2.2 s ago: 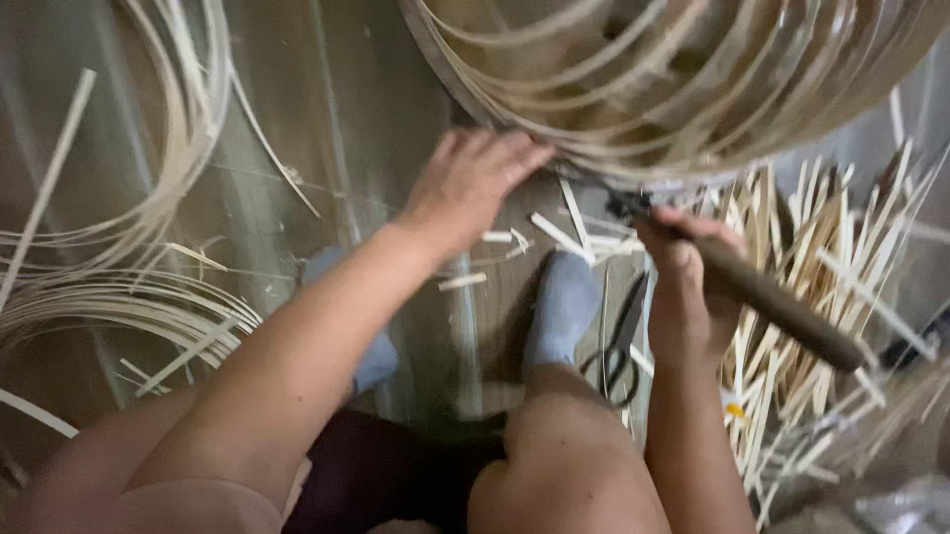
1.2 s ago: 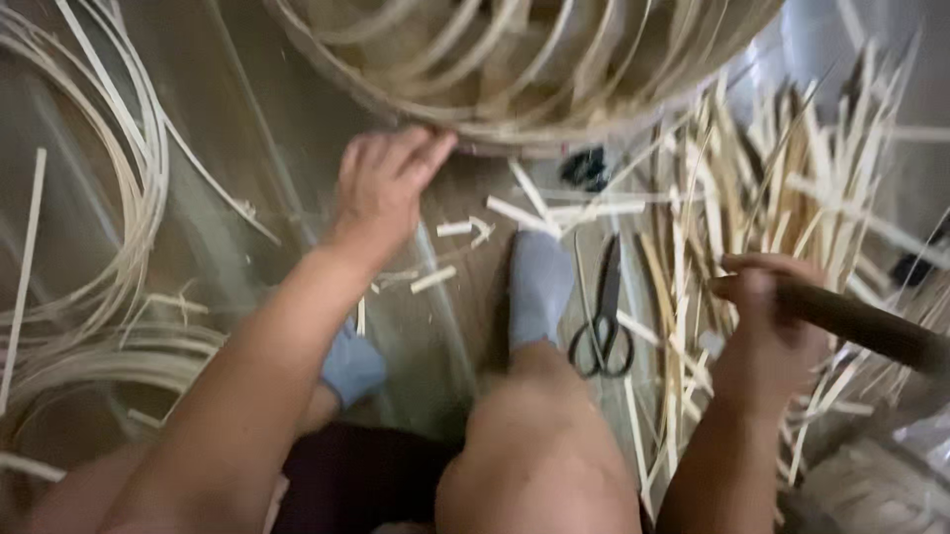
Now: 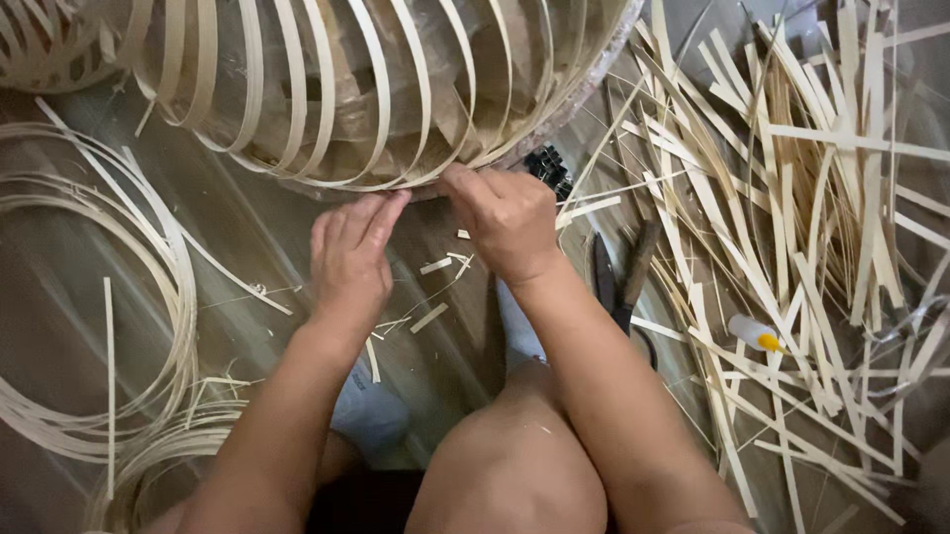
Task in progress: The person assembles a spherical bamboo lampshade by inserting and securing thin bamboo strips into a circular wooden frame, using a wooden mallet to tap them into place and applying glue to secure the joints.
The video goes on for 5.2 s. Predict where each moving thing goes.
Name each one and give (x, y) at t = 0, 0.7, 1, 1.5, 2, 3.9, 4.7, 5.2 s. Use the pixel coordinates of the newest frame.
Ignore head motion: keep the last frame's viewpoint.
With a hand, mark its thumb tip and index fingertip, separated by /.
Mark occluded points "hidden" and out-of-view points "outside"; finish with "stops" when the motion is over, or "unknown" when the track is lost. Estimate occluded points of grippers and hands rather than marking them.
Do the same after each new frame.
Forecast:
large bamboo lampshade on round wooden frame: (371, 74) outside stops
glue bottle with yellow nozzle: (754, 334) (754, 334) (759, 355) (725, 343) (673, 407) hidden (641, 311) (678, 302)
left hand: (376, 245)/(401, 195) (337, 324)/(354, 272) (225, 436)/(236, 377) (292, 473)/(308, 404) outside/(469, 493) unknown
right hand: (448, 189)/(443, 172) (720, 364)/(714, 363) (726, 356)/(764, 368) (705, 348)/(748, 344) (653, 371)/(694, 357) unknown

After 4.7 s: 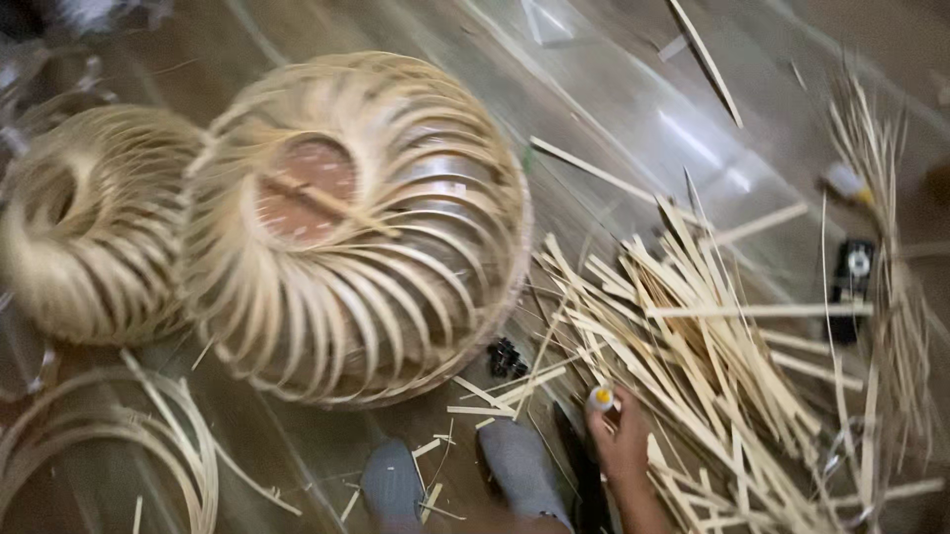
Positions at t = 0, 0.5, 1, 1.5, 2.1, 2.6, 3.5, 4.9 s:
large bamboo lampshade on round wooden frame: (356, 230) (356, 230) (337, 223) (328, 219) (337, 226) (329, 227) (329, 237) (323, 226)
glue bottle with yellow nozzle: (601, 399) (620, 399) (628, 398) stops
left hand: (459, 510)/(496, 451) (436, 408)/(446, 346) (443, 400)/(451, 340) (442, 396)/(451, 342) (443, 397)/(450, 342) (450, 388)/(456, 338) (427, 409)/(434, 350) (407, 425)/(411, 367)
right hand: (592, 413)/(610, 390) (614, 396)/(635, 377) (558, 421)/(557, 417) (481, 298)/(486, 301) (467, 318)/(474, 325) (469, 316)/(476, 323) (452, 330)/(461, 335) (461, 261)/(455, 231)

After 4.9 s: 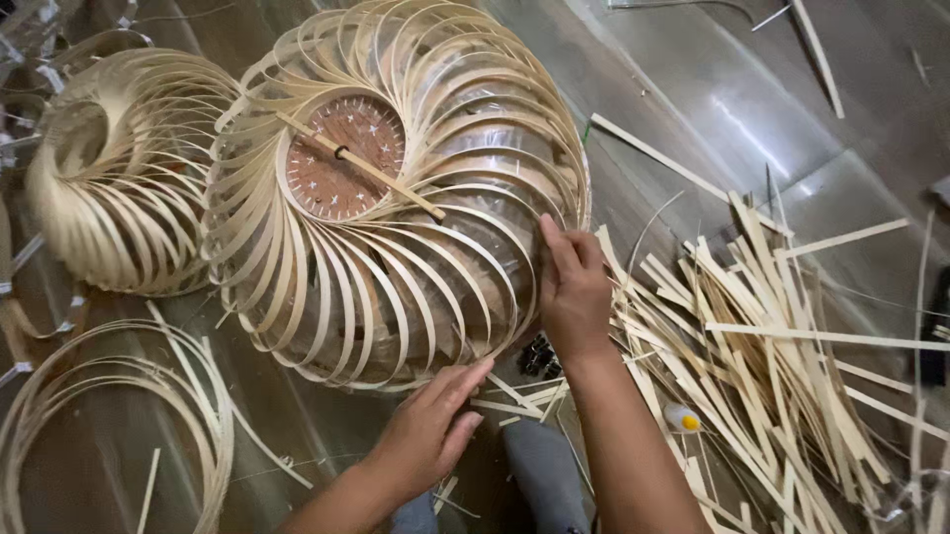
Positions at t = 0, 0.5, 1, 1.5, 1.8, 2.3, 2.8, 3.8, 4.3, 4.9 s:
large bamboo lampshade on round wooden frame: (398, 196) (406, 191) (406, 191) (406, 191) (406, 191) (406, 191) (406, 190) (376, 199) (390, 235) (390, 235)
wooden-handled knife: (644, 434) (644, 434) (644, 434) hidden hidden hidden hidden hidden (617, 444) (623, 368)
glue bottle with yellow nozzle: (683, 420) (683, 420) (680, 410) (643, 281) (656, 264) (655, 315) (662, 369) (677, 369) (664, 374) (664, 374)
left hand: (475, 417)/(486, 359) (468, 405)/(472, 346) (346, 365)/(351, 323) (254, 309)/(252, 283) (243, 312)/(240, 294) (320, 370)/(329, 351) (382, 396)/(390, 374) (329, 387)/(340, 386) (422, 433)/(428, 415) (426, 434)/(435, 401)
right hand: (547, 252)/(547, 220) (683, 432)/(687, 441) (665, 396)/(691, 385) (639, 285)/(660, 269) (649, 259)/(661, 253) (633, 326)/(643, 310) (637, 388)/(652, 360) (646, 391)/(672, 367) (618, 467)/(637, 441) (570, 371)/(582, 356)

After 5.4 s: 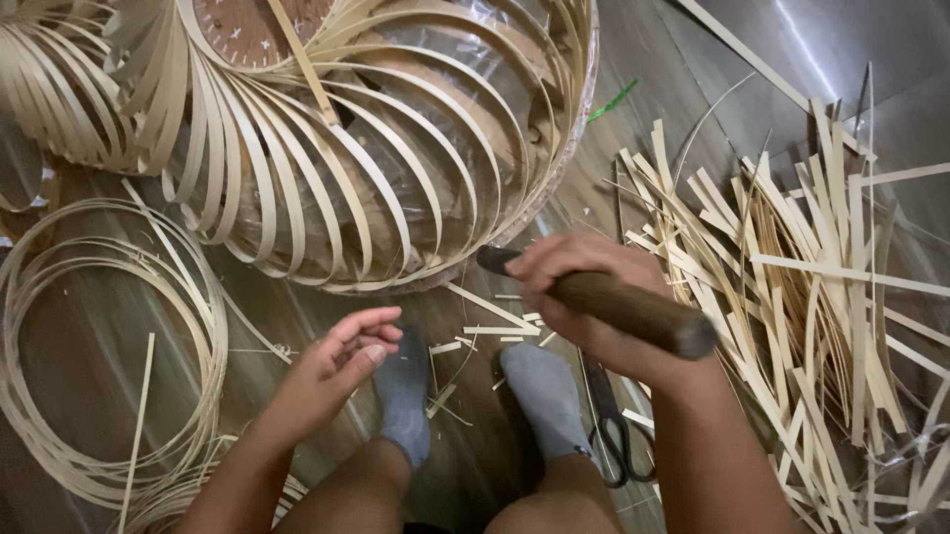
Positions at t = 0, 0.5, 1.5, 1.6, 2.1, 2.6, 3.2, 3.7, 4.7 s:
wooden-handled knife: (594, 294) (550, 291) (365, 286) (353, 284) (345, 315) (412, 334) (537, 336) (617, 204) (702, 158)
left hand: (381, 352)/(396, 317) (389, 346)/(404, 301) (395, 280)/(410, 272) (395, 276)/(409, 274) (398, 288)/(413, 286) (443, 318)/(455, 305) (550, 303)/(564, 298) (567, 279)/(536, 157) (466, 297)/(488, 262)
right hand: (528, 307)/(532, 294) (501, 306)/(501, 288) (512, 232)/(512, 216) (519, 216)/(514, 204) (514, 236)/(505, 224) (511, 236)/(525, 220) (515, 231)/(527, 215) (512, 230)/(509, 206) (629, 157)/(627, 153)

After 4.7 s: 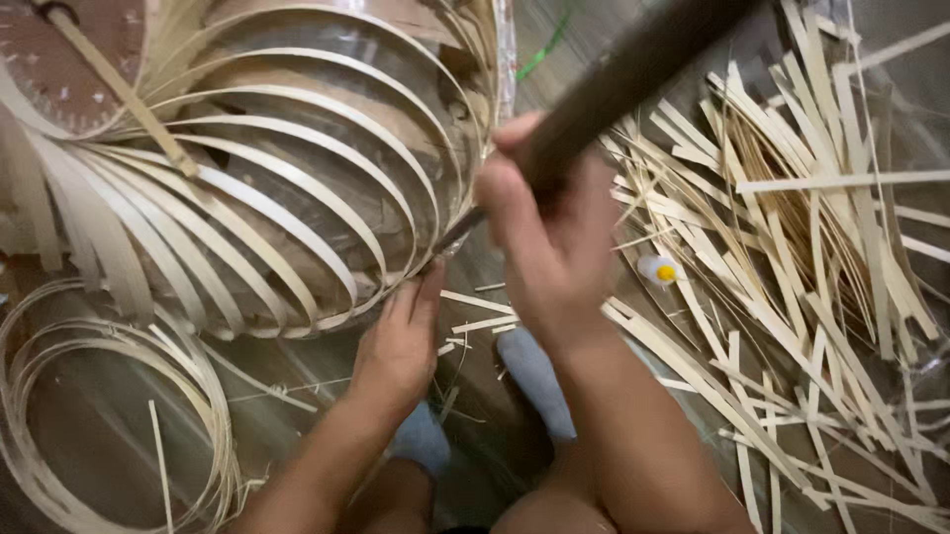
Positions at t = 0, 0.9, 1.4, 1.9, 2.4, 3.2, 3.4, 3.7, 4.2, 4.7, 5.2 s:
large bamboo lampshade on round wooden frame: (245, 148) (267, 154) (255, 142) (265, 154) (282, 165) (312, 136) stops
wooden-handled knife: (572, 131) (515, 186) (537, 202) (584, 220) (627, 212) stops
glue bottle with yellow nozzle: (658, 270) (658, 270) (658, 270) (658, 270) (658, 270) (658, 270) (645, 259) (581, 259) (574, 242) (565, 232) (565, 229)
left hand: (424, 307)/(436, 266) (424, 297)/(434, 239) (424, 311)/(431, 251) (389, 340)/(394, 288) (394, 327)/(412, 279) (379, 347)/(397, 308) (367, 349)/(383, 311) (355, 345)/(367, 307) stops
right hand: (509, 141)/(512, 131) (449, 203)/(453, 220) (472, 201)/(481, 211) (574, 249)/(594, 228) (436, 243)/(449, 246) (649, 295)/(700, 273) (625, 270)/(651, 243) (563, 280)/(579, 244) (544, 261)/(567, 224) (537, 243)/(562, 212) (537, 238)/(560, 211)

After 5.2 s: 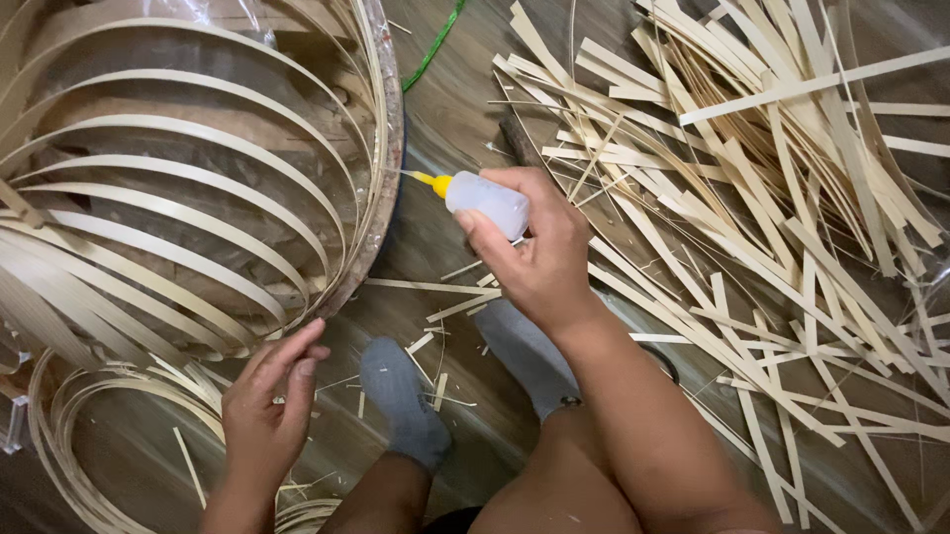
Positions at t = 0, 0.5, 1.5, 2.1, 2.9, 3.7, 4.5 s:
large bamboo lampshade on round wooden frame: (181, 171) (181, 171) (142, 143) (160, 159) (189, 171) (217, 180) (226, 189)
glue bottle with yellow nozzle: (484, 203) (474, 229) (511, 215) (508, 211) (512, 243) (524, 222) (525, 246)
left hand: (312, 357)/(316, 323) (307, 354)/(311, 317) (272, 357)/(284, 335) (292, 348)/(314, 335) (276, 352)/(286, 359) (299, 353)/(323, 346) (298, 354)/(310, 351)
right hand: (465, 215)/(487, 179) (460, 241)/(477, 209) (516, 234)/(528, 195) (509, 219)/(530, 186) (509, 248)/(529, 216) (515, 227)/(545, 196) (520, 251)/(548, 218)

